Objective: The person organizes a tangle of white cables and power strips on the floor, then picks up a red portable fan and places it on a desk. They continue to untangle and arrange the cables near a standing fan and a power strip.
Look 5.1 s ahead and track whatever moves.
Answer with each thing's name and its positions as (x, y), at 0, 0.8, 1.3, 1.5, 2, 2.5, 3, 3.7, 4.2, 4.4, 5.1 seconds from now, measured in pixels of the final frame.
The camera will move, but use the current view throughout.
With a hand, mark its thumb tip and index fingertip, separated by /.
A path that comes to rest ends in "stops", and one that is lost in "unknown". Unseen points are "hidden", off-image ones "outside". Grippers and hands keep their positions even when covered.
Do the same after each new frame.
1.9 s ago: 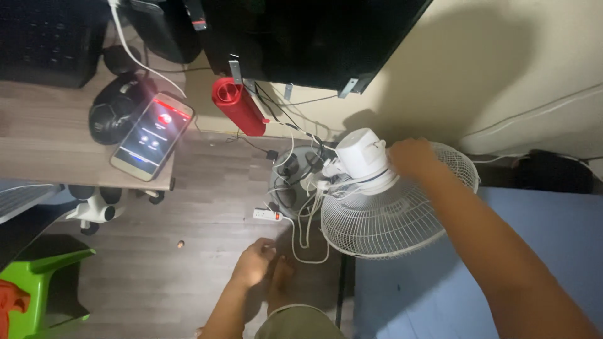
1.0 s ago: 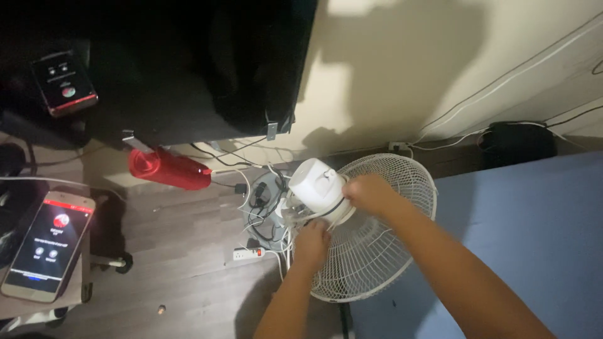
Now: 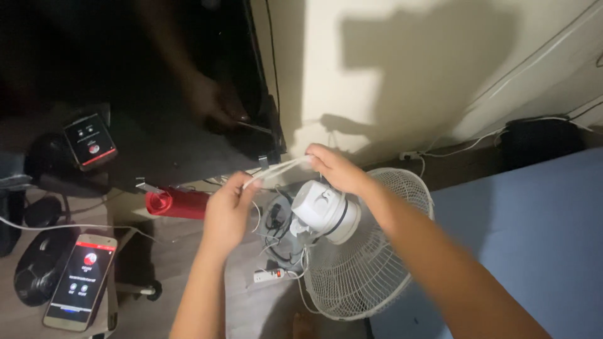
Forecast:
white charger cable with plug: (281, 169) (266, 163) (298, 157) (317, 153) (333, 165) (332, 160) (342, 147) (290, 147) (263, 166) (258, 169) (255, 155)
left hand: (259, 179)/(255, 185) (254, 185)/(244, 166) (290, 167)/(287, 166) (306, 149)/(307, 145) (309, 183)/(310, 181) (318, 177)/(322, 177) (320, 170)/(326, 169) (230, 187)/(230, 183) (215, 187)/(213, 182) (220, 196)/(218, 188) (246, 164)/(244, 162)
right hand: (308, 161)/(308, 162) (274, 156)/(286, 149) (303, 165)/(296, 143) (308, 157)/(306, 150) (348, 129)/(344, 142) (336, 126)/(336, 141) (371, 94)/(356, 112) (317, 105)/(324, 102) (290, 160)/(287, 159) (279, 160)/(277, 161) (268, 155)/(274, 155)

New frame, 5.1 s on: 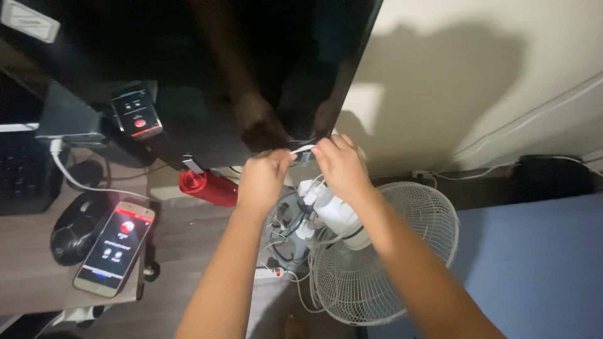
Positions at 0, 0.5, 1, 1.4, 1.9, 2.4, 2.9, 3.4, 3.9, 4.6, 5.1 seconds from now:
white charger cable with plug: (302, 151) (301, 153) (305, 153) (305, 150) (302, 160) (298, 184) (287, 190) (299, 174) (298, 175) (287, 184) (298, 178)
left hand: (293, 158)/(289, 156) (294, 156)/(286, 170) (294, 154)/(291, 159) (297, 150)/(287, 155) (292, 161)/(285, 165) (254, 218)/(251, 217) (257, 245)/(257, 240) (294, 170)/(288, 166) (283, 178)/(282, 179) (276, 205)/(270, 193) (258, 172)/(253, 164)
right hand: (315, 153)/(320, 153) (310, 154)/(315, 152) (314, 152)/(318, 155) (313, 149)/(318, 152) (310, 160)/(315, 163) (308, 173)/(311, 172) (302, 167)/(297, 171) (312, 166)/(305, 167) (306, 172)/(303, 178) (296, 175)/(299, 166) (312, 163)/(307, 166)

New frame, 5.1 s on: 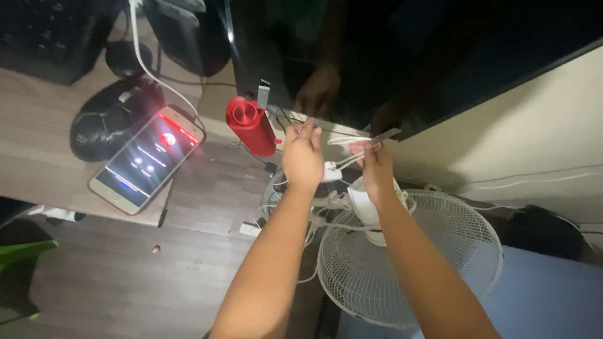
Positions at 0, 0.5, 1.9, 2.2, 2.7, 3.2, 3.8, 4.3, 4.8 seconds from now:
white charger cable with plug: (347, 155) (346, 152) (355, 160) (348, 160) (337, 166) (353, 154) (349, 153) stops
left hand: (317, 134)/(312, 123) (326, 152)/(324, 131) (348, 152)/(342, 149) (334, 163)/(329, 161) (306, 196)/(304, 195) (337, 174)/(337, 158) (345, 160)/(347, 151) (343, 162)/(348, 150) (348, 156)/(349, 151)
right hand: (370, 144)/(360, 145) (366, 140)/(356, 139) (374, 154)/(378, 143) (370, 155)/(367, 152) (342, 184)/(339, 171) (330, 191)/(323, 186) (363, 162)/(366, 157) (359, 148)/(356, 144) (360, 147)/(351, 145)

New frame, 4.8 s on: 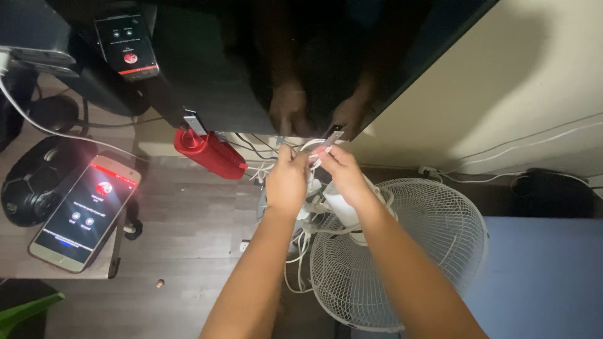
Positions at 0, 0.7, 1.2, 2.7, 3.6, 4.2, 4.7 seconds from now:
left hand: (308, 165)/(309, 159) (317, 154)/(317, 155) (315, 153)/(309, 162) outside/(181, 328) outside outside unknown
right hand: (321, 153)/(313, 152) (321, 162)/(320, 166) (334, 156)/(332, 158) (299, 260)/(309, 246) outside outside/(143, 332) (154, 304)/(159, 292)

